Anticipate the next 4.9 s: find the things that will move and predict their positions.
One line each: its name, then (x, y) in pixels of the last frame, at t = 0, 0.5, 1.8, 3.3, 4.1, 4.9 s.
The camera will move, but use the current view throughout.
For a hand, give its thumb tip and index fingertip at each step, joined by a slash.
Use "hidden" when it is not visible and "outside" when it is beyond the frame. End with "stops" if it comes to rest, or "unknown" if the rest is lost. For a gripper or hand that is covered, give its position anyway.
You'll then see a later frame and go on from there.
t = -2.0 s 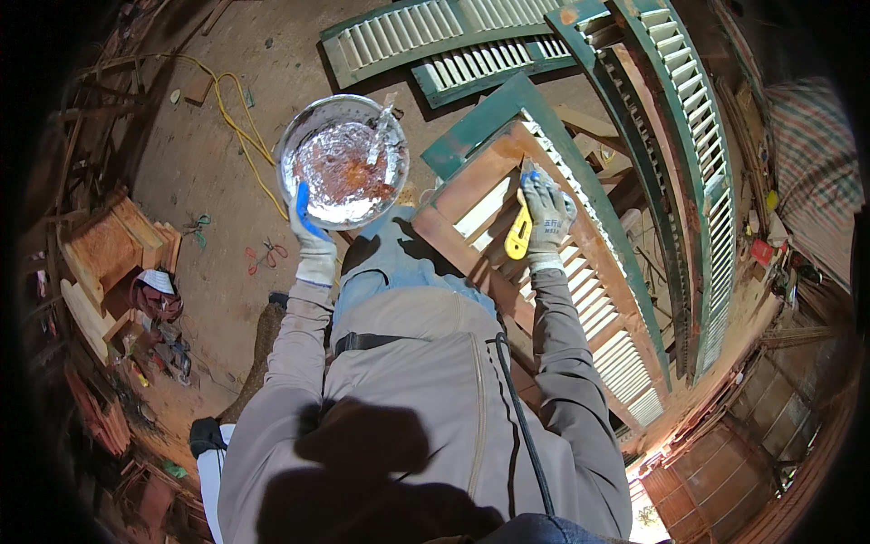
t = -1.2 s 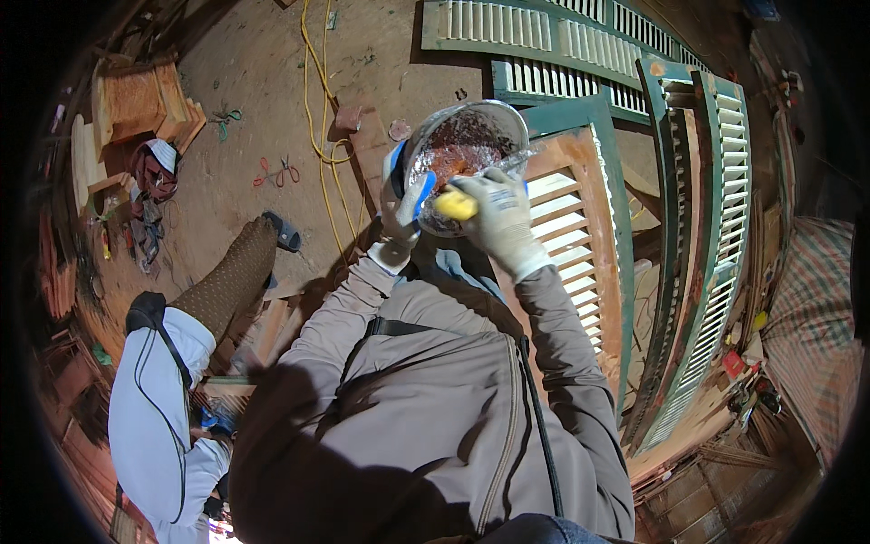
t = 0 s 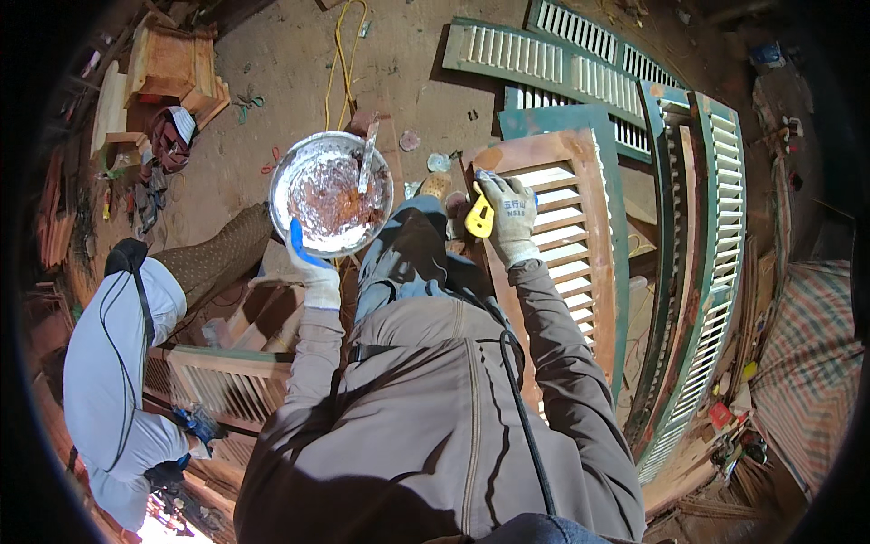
metal bowl of brown filler: (330, 194) (327, 217) (360, 100) (527, 95) (519, 96) (508, 93)
yellow-handled putty knife: (481, 208) (478, 218) (486, 244) (465, 370) (462, 348) (461, 308)
left hand: (291, 226)/(293, 211) (286, 247)/(292, 229) (302, 106)/(318, 95) (499, 56)/(513, 64) (490, 57)/(504, 61) (474, 56)/(487, 58)
right hand: (488, 195)/(485, 172) (485, 201)/(487, 179) (475, 245)/(484, 218) (471, 356)/(484, 348) (468, 336)/(481, 322) (463, 305)/(477, 287)

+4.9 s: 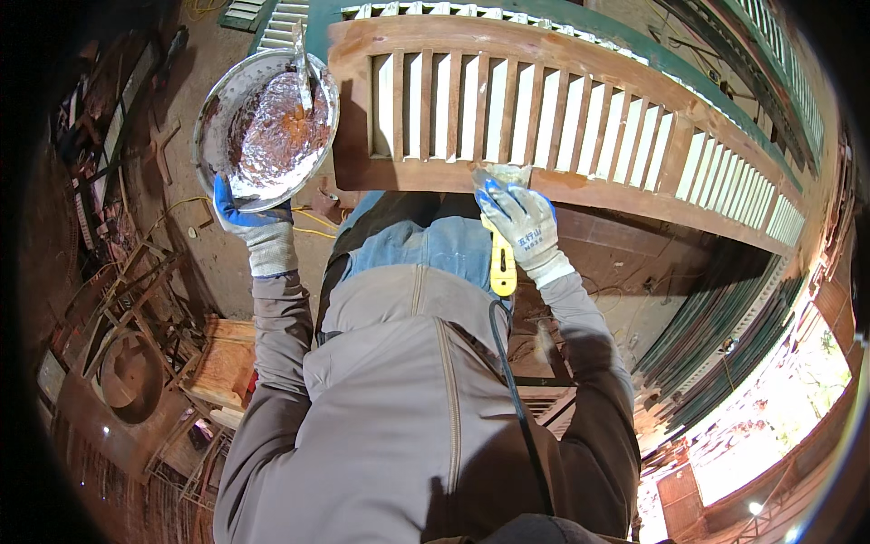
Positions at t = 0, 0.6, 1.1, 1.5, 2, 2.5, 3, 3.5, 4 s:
metal bowl of brown filler: (266, 131) (267, 135) (265, 135) (266, 131) (262, 133) (262, 172) (254, 171) (306, 149) (363, 67)
yellow-handled putty knife: (502, 231) (485, 221) (492, 226) (466, 227) (456, 228) (427, 213) (422, 203) (561, 240) (565, 239)
left hand: (220, 183)/(228, 157) (222, 193)/(227, 169) (223, 188)/(235, 162) (221, 186)/(226, 164) (222, 185)/(233, 155) (230, 227)/(240, 191) (225, 223)/(231, 191) (256, 196)/(267, 160) (289, 108)/(300, 83)
right hand: (501, 224)/(486, 203) (484, 213)/(467, 192) (484, 216)/(466, 193) (466, 220)/(450, 200) (449, 217)/(435, 196) (422, 204)/(410, 181) (420, 191)/(412, 169) (571, 226)/(583, 205) (579, 220)/(590, 201)

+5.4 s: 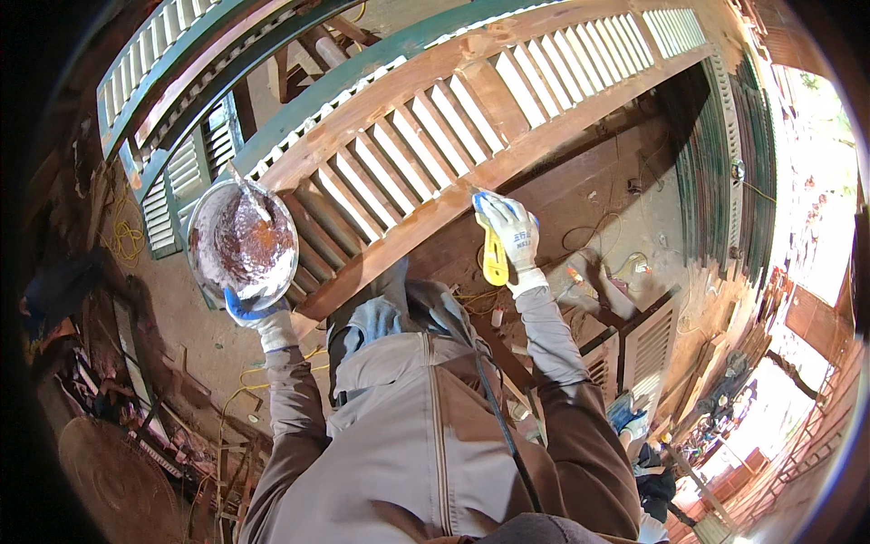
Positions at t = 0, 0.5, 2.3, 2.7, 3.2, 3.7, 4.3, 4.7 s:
metal bowl of brown filler: (243, 246) (242, 246) (618, 253) hidden hidden hidden hidden hidden
yellow-handled putty knife: (492, 242) (498, 221) hidden hidden hidden hidden hidden hidden
brown louvered wooden shutter: (472, 112) (472, 112) (472, 112) (472, 112) (487, 102) (476, 99) (438, 106) (496, 77)
left hand: (229, 293)/(226, 278) (231, 292)/(228, 278) (584, 251)/(584, 242) (374, 248)/(326, 246) (263, 304)/(286, 305) (245, 306)/(268, 310) (229, 302)/(241, 310) (325, 269)/(322, 238)
right hand: (491, 218)/(484, 194) (502, 200)/(497, 179) unknown

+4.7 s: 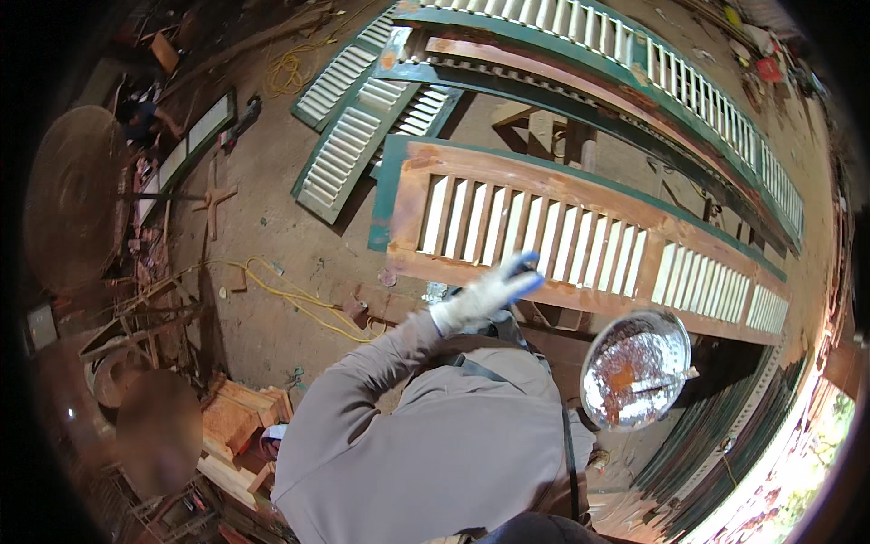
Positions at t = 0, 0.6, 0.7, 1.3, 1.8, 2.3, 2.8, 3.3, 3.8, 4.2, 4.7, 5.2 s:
metal bowl of brown filler: hidden (610, 349) (609, 345) (586, 249) (651, 233) (644, 230) (654, 235) (658, 241) (670, 244) (709, 279) (709, 290) (625, 266)
yellow-handled putty knife: hidden hidden hidden (644, 400) (713, 379) (730, 370) (739, 367) (758, 351) (751, 360) (769, 327) (726, 317) (632, 276)
left hand: (529, 283)/(533, 262) (577, 314)/(588, 306) (584, 310)/(598, 300) (551, 234)/(561, 233) (640, 243)/(636, 229) (643, 239)/(635, 226) (645, 240)/(646, 233) (644, 245)/(645, 239) (657, 250)/(657, 240) (691, 286)/(690, 282) (689, 312)/(689, 305) (610, 299)/(605, 290)

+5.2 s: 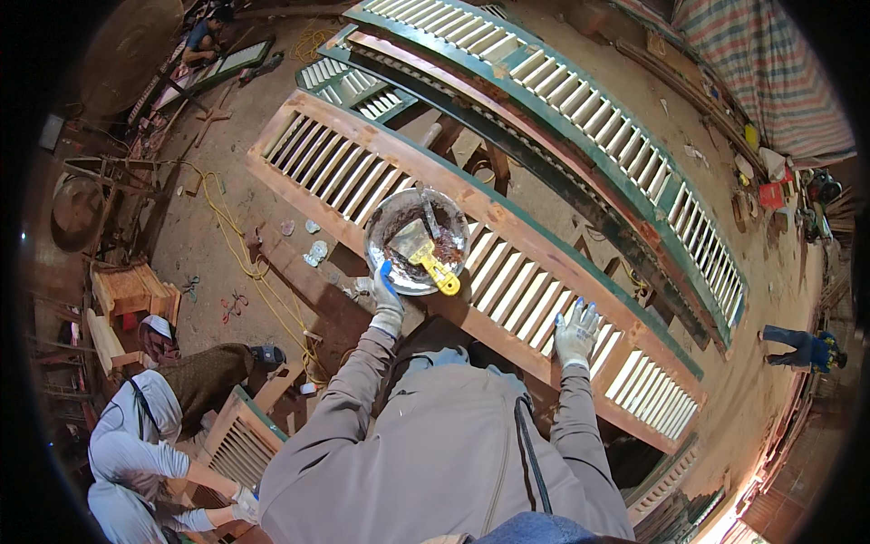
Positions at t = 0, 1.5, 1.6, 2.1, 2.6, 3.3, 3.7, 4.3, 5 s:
metal bowl of brown filler: (417, 241) hidden hidden hidden hidden hidden hidden (513, 92) (522, 72)
yellow-handled putty knife: (424, 256) hidden hidden hidden hidden hidden hidden (523, 106) (528, 88)
brown louvered wooden shutter: (476, 265) (469, 278) (468, 278) (467, 277) (477, 239) (540, 172) (562, 120) (571, 119) (606, 133)
right hand: (558, 316)/(583, 301) (605, 295)/(608, 308) (607, 294)/(609, 309) (616, 298)/(614, 315) (634, 290)/(633, 308) (686, 236)/(687, 256) (707, 161)/(708, 177) (678, 179)/(683, 193) (691, 176)/(695, 177)

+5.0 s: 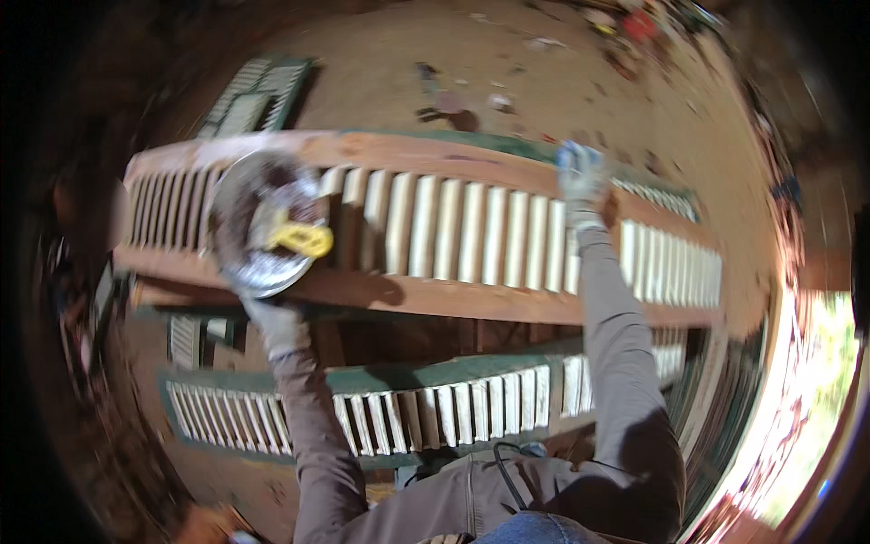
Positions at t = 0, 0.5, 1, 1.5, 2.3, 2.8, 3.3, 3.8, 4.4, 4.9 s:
metal bowl of brown filler: (266, 223) (241, 221) (229, 224) (236, 224) (360, 377) (465, 432) (522, 432) (597, 434) (581, 426) (548, 398)
yellow-handled putty knife: (288, 234) (257, 231) (243, 244) (251, 231) (374, 391) (493, 469) (568, 448) (645, 429) (632, 442) (676, 420)
brown louvered wooden shutter: (408, 224) (473, 233) (471, 231) (561, 217) (473, 268) stops
left hand: (281, 286)/(247, 268) (226, 275)/(212, 257) (256, 235)/(248, 228) (262, 235)/(266, 232) (335, 416)/(346, 407) (428, 457)/(435, 453) (510, 467)/(481, 449) (578, 460)/(563, 440) (560, 454)/(547, 434) (541, 428)/(543, 423)
right hand: (561, 157)/(568, 150) (624, 326)/(622, 319) (613, 322)/(613, 308) (622, 277)/(623, 288) (508, 469)/(536, 446) (490, 498)/(509, 464) (565, 463)/(569, 434) (657, 422)/(644, 429) (645, 434)/(628, 441) (676, 419)/(673, 411)

